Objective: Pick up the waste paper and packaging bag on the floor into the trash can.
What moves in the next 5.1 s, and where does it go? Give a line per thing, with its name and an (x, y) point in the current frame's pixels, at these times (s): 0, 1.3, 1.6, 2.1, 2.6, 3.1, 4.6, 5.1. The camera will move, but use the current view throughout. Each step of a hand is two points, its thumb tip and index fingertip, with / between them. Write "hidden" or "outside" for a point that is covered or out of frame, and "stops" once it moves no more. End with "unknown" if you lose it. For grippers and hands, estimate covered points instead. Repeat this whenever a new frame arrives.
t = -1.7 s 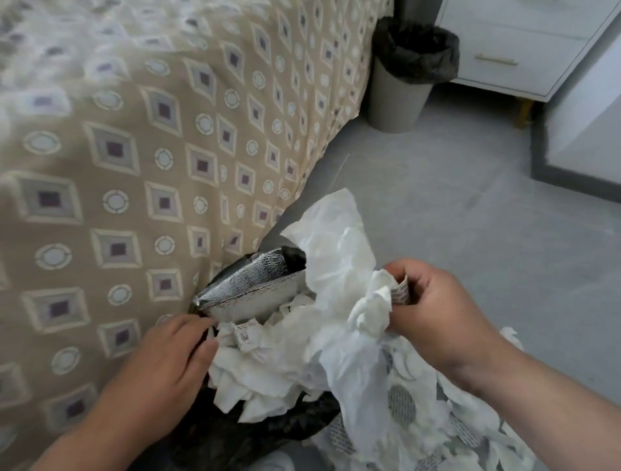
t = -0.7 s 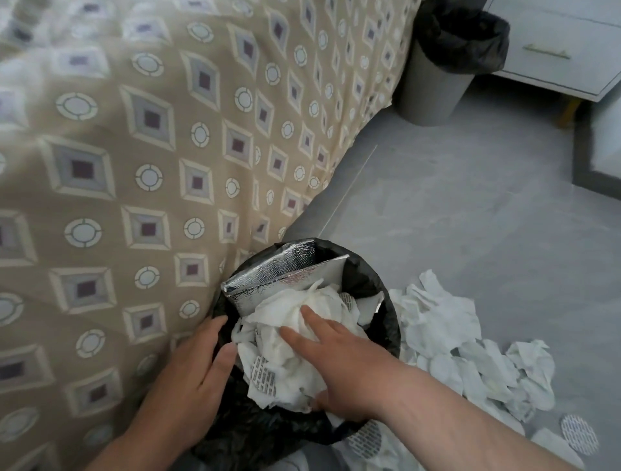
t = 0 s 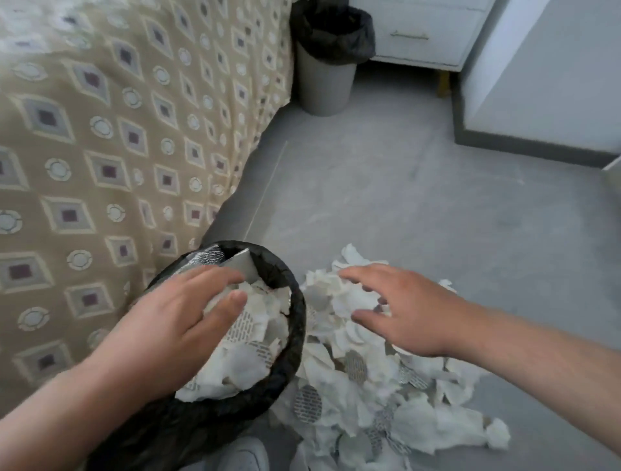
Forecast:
bunch of white tissues and round seals: (403, 316) (403, 316) (400, 319) (434, 313) (475, 294) (371, 315) (198, 329) (195, 337)
small wad of paper scraps: hidden (367, 359) (369, 355) (401, 357) (394, 313) (212, 330) hidden hidden
left hand: (245, 290)/(255, 274) (360, 373)/(366, 374) (361, 368)/(366, 368) (388, 354)/(389, 356) (391, 320)/(371, 315) (195, 341)/(168, 350) outside/(18, 135) outside/(32, 121)
right hand: (347, 309)/(333, 266) (405, 340)/(407, 302) (410, 343)/(403, 324) (448, 326)/(456, 331) (497, 315)/(510, 322) (385, 329)/(395, 333) (208, 348)/(220, 304) (201, 327)/(219, 285)

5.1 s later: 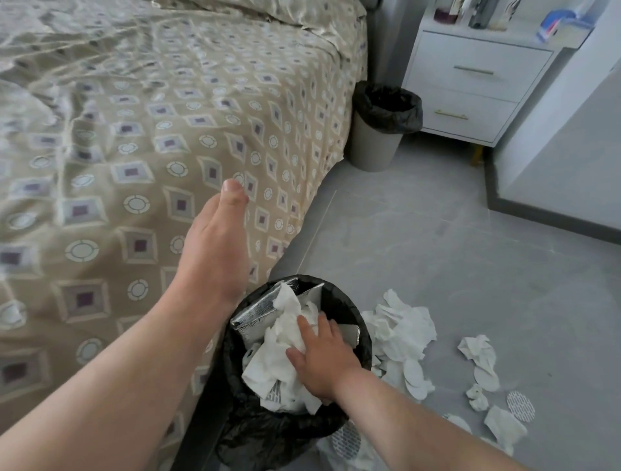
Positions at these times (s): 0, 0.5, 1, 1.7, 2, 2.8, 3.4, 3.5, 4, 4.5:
bunch of white tissues and round seals: (279, 354) (307, 352) (307, 352) (307, 352) (307, 352) (307, 352) (307, 352) (307, 352) hidden hidden
crumpled white tissues: hidden (360, 411) (360, 411) (376, 412) (393, 404) (544, 372) (243, 379) (241, 365) (250, 380) (267, 374)
white tissue with printed seals: hidden outside outside outside outside (506, 373) (426, 396) (427, 389) (404, 357) (305, 373)
left hand: (225, 177)/(253, 189) (269, 334)/(256, 345) (335, 337)/(328, 322) (375, 448)/(380, 443) (378, 436)/(382, 434) (437, 340)/(454, 337) (256, 350)/(254, 343) (270, 343)/(255, 333) (251, 350)/(206, 336) (281, 394)/(227, 350)
right hand: (290, 346)/(301, 312) (422, 376)/(414, 330) (452, 403)/(448, 385) (453, 443)/(463, 401) (468, 464)/(445, 428) (519, 353)/(492, 347) (429, 365)/(412, 365) (429, 362)/(411, 358) (411, 339)/(395, 336) (338, 325)/(339, 303)

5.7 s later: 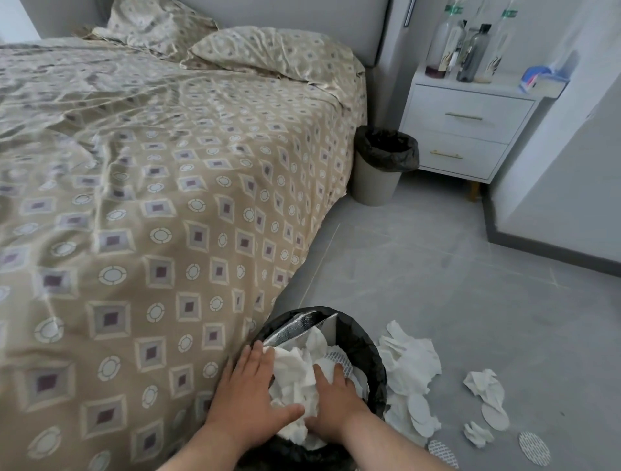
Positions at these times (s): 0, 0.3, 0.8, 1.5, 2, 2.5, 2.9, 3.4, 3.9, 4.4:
white tissue with printed seals: (303, 379) (314, 386) (314, 386) (314, 386) (314, 386) (314, 386) hidden hidden hidden hidden
bunch of tissues and printed seals: hidden hidden hidden outside outside (443, 392) (302, 369) (306, 369) (294, 386) (294, 386)
bunch of tissues and printed seals: hidden hidden outside outside outside (471, 408) (385, 346) (360, 357) (336, 353) (331, 363)
left hand: (307, 400)/(271, 334) (327, 417)/(297, 337) outside/(415, 454) outside outside (438, 381)/(439, 374) (291, 369)/(299, 362) (315, 380)/(314, 336) (286, 379)/(279, 351) (294, 398)/(288, 350)
right hand: (303, 415)/(314, 359) (312, 419)/(326, 346) outside/(513, 444) outside/(424, 444) outside (484, 409)/(475, 408) (395, 351)/(391, 351) (352, 366)/(348, 347) (354, 367)/(334, 334) (346, 405)/(322, 362)

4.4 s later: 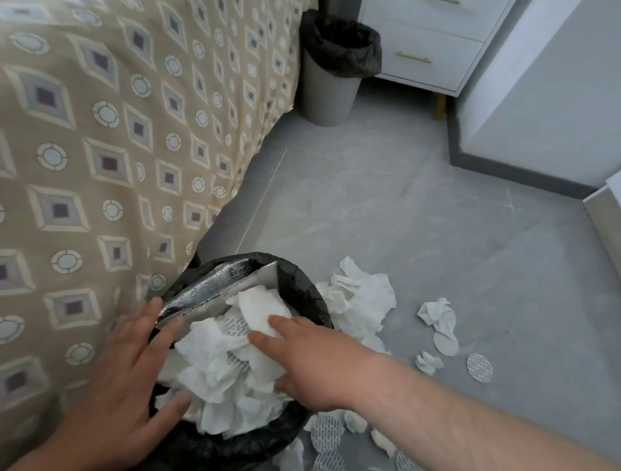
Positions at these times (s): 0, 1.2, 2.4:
crumpled white paper sheets: (362, 296) (371, 317) (373, 234)
handful of paper scraps and seals: hidden (434, 414) (430, 317)
left hand: (194, 386)/(191, 316) (363, 342)/(366, 330) (364, 256)/(376, 247)
right hand: (278, 373)/(247, 324) (431, 434)/(428, 379) (448, 326)/(458, 340)

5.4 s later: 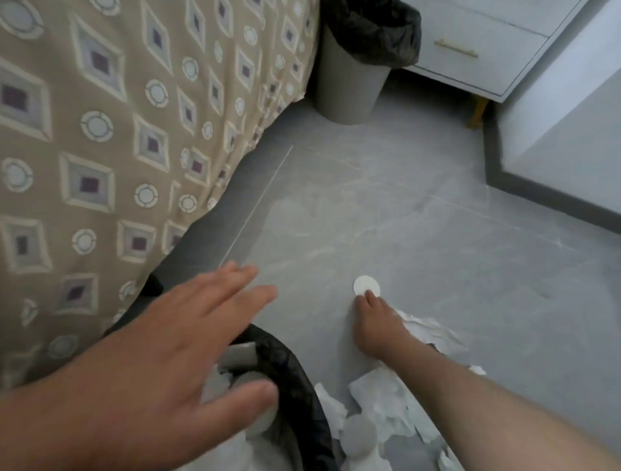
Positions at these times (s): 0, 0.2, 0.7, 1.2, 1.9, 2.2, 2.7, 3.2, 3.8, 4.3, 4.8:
white round seal: (366, 286) (369, 337) (372, 392) (369, 437) hidden hidden hidden hidden hidden hidden hidden
wad of white tissue scraps: hidden hidden (430, 431) outside outside (502, 463) outside outside outside outside hidden
twisted white tissue bunch: (432, 332) (432, 332) (467, 340) (505, 451) outside outside hidden hidden outside outside (200, 451)
left hand: (279, 396)/(297, 276) (414, 310)/(390, 276) (432, 458)/(407, 387) outside/(399, 453) (415, 455)/(432, 440) (458, 456)/(478, 447) outside outside unknown
right hand: (361, 321)/(360, 300) (371, 375)/(364, 347) (444, 364)/(426, 322) outside/(447, 435) outside (542, 445)/(552, 457) unknown

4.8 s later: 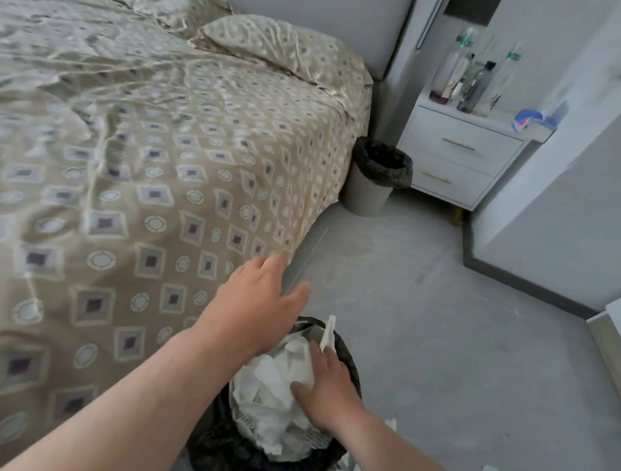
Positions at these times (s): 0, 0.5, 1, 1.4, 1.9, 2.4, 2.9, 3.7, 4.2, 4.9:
twisted white tissue bunch: (306, 361) (300, 389) stops
handful of round printed seals: hidden hidden hidden hidden outside outside outside (410, 429) (276, 392) (286, 410)
bunch of small tissue scraps: hidden hidden outside outside outside outside outside (479, 440) (477, 453) (464, 467)
left hand: (308, 273)/(291, 259) (257, 392)/(237, 371) (309, 365)/(284, 346) outside outside/(331, 459) outside outside (396, 425)/(394, 419) (263, 392)/(265, 384) (308, 315)/(294, 323)
right hand: (294, 380)/(313, 339) (280, 412)/(299, 375) (412, 422)/(415, 381) outside outside outside outside/(365, 466) (448, 414)/(450, 411) (436, 413)/(437, 402) (414, 415)/(413, 406)

